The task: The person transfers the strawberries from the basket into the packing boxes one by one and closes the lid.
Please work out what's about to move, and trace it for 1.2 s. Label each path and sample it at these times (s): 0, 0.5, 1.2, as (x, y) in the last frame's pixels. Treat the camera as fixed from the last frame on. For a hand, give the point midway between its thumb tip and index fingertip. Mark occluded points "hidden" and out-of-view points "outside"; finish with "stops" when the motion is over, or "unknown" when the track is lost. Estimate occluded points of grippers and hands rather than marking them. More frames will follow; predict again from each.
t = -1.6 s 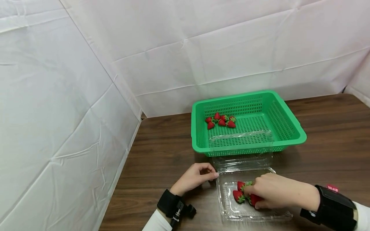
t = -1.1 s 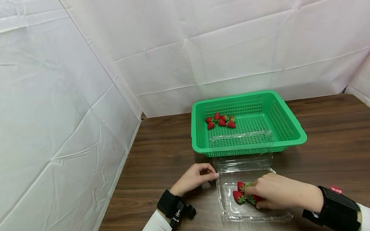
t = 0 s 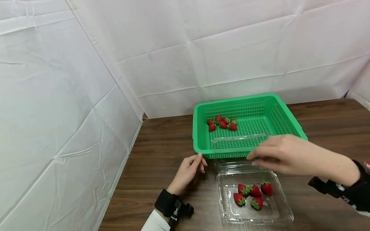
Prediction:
right hand: (251, 162) (259, 124) unknown

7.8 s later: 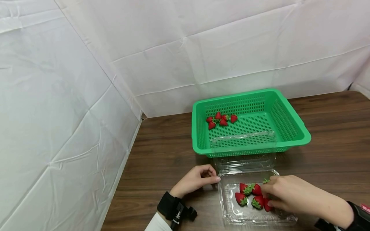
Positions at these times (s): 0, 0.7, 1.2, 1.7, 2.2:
left hand: (218, 176) (218, 176) (210, 163) (203, 155) unknown
right hand: (266, 200) (265, 197) (271, 174) (282, 137) unknown

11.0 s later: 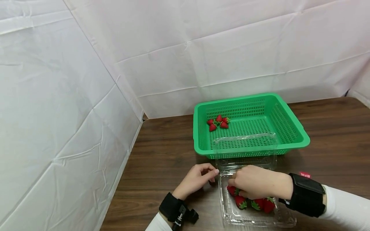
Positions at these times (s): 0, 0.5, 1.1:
left hand: (219, 171) (209, 159) unknown
right hand: (237, 189) (232, 181) unknown

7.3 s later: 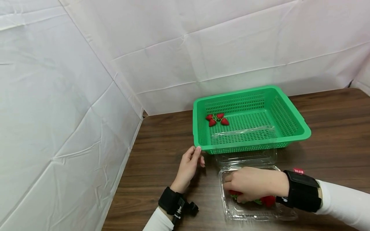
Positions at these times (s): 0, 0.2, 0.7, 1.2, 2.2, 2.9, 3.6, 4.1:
left hand: (202, 150) (203, 149) (204, 149) (203, 149) (203, 149) (204, 149) (201, 148) (184, 120)
right hand: (233, 194) (233, 195) (233, 194) (227, 177) (279, 141) (278, 172) (276, 173) (275, 173)

